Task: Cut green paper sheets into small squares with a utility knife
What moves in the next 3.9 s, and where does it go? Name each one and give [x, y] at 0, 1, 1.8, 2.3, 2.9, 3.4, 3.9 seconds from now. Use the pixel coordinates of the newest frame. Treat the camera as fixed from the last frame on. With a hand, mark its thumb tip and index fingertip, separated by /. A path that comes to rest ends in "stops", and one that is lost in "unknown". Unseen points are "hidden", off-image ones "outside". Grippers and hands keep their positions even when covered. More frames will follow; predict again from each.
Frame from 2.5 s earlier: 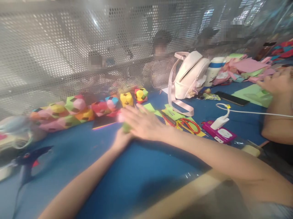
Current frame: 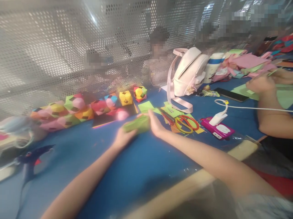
stack of green paper squares: [137, 125] [138, 121] [138, 120] [146, 119] stops
left hand: [138, 130]/[135, 124] [130, 126]/[130, 122] [133, 128]/[131, 121] [134, 130]/[134, 124] [135, 131]/[139, 129] [133, 129]/[136, 126] [112, 115]/[114, 112]

